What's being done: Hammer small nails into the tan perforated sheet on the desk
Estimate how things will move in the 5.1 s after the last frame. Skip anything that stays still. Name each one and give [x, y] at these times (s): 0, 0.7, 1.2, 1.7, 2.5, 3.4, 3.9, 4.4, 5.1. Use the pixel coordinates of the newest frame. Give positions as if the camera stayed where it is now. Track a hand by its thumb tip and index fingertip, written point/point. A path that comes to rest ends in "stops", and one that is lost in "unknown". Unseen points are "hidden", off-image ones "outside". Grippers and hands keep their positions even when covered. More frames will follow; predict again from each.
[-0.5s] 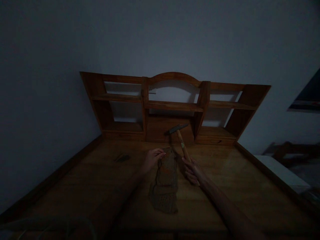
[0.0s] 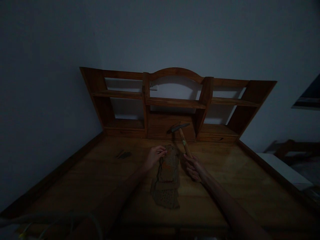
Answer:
hammer with wooden handle: [185, 143] [184, 142] [185, 142] [186, 149] [178, 157] stops
right hand: [186, 155]/[188, 160] [187, 154]/[189, 161] [190, 155]/[189, 159] [198, 172]/[196, 170] [187, 176]/[188, 171] [185, 178]/[187, 174] [184, 180]/[184, 176] [185, 178]/[187, 173] [185, 178]/[187, 172]

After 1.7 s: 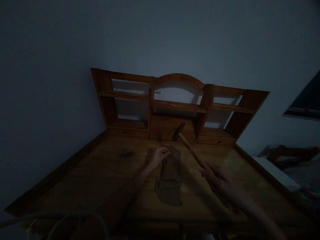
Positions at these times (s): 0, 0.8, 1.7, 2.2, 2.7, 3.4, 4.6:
hammer with wooden handle: [190, 149] [183, 156] [182, 159] [182, 160] [182, 159] [182, 158] [186, 158]
right hand: [202, 169]/[200, 168] [192, 173]/[192, 169] [190, 175]/[190, 172] [189, 176]/[187, 174] [190, 175]/[190, 172] [190, 175]/[190, 170] [196, 177]/[198, 171]

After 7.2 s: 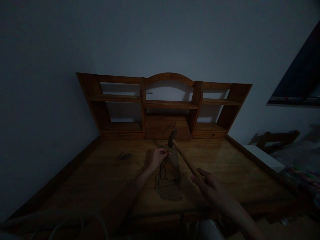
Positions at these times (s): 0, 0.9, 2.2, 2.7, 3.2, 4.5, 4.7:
hammer with wooden handle: [183, 156] [182, 155] [198, 155] [214, 155] [215, 156] [213, 156] [211, 156]
right hand: [194, 174]/[194, 169] [190, 172]/[188, 170] [202, 171]/[201, 173] [214, 173]/[210, 178] [214, 173]/[211, 177] [211, 173]/[210, 177] [210, 173]/[209, 176]

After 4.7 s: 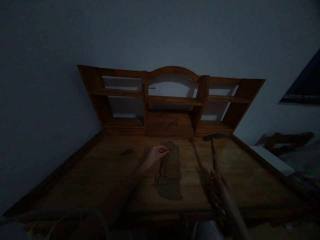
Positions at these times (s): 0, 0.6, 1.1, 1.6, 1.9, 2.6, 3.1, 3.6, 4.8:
hammer with wooden handle: [214, 156] [211, 155] [209, 156] [209, 155] [209, 156] [192, 159] [182, 164] [182, 162] [193, 165]
right hand: [213, 173]/[211, 177] [211, 173]/[208, 176] [209, 173]/[206, 174] [209, 173]/[207, 174] [210, 175]/[207, 175] [199, 192]/[200, 183] [189, 194]/[192, 185] [188, 190]/[193, 182] [202, 193]/[202, 187]

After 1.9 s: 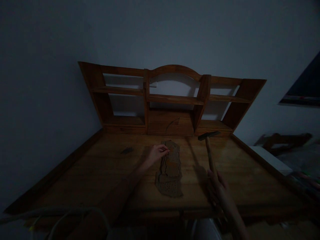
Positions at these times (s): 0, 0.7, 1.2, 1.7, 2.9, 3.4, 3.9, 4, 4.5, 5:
hammer with wooden handle: [210, 155] [193, 158] [183, 163] [183, 160] [194, 163] [196, 163] [192, 158] [191, 157] [180, 158] [179, 159]
left hand: [170, 151]/[169, 151] [170, 152]/[169, 152] [169, 153]/[169, 154] [170, 154]/[169, 155] [172, 148]/[172, 149] [170, 144]/[171, 148] [169, 149]/[170, 150] stops
right hand: [211, 173]/[207, 173] [201, 190]/[200, 182] [191, 191]/[193, 183] [190, 188]/[194, 180] [203, 191]/[202, 185] [204, 189]/[205, 185] unknown

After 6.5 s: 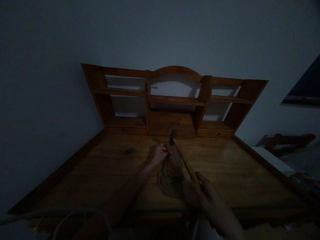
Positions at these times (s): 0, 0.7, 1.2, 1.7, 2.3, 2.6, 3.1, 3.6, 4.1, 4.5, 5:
hammer with wooden handle: [182, 157] [183, 156] [189, 154] [187, 157] [184, 161] [185, 160] [182, 162] [184, 161] [196, 159] [205, 157] [203, 158]
left hand: [172, 152]/[171, 154] [172, 152]/[171, 155] [171, 152]/[171, 152] [168, 148]/[167, 148] [171, 154]/[169, 154] [170, 154]/[169, 154] [171, 155]/[170, 154] [170, 155]/[169, 155] [171, 152]/[170, 148] [172, 147]/[173, 146] [172, 149]/[173, 148]
right hand: [191, 180]/[191, 174] [189, 178]/[191, 172] [196, 176]/[198, 171] unknown

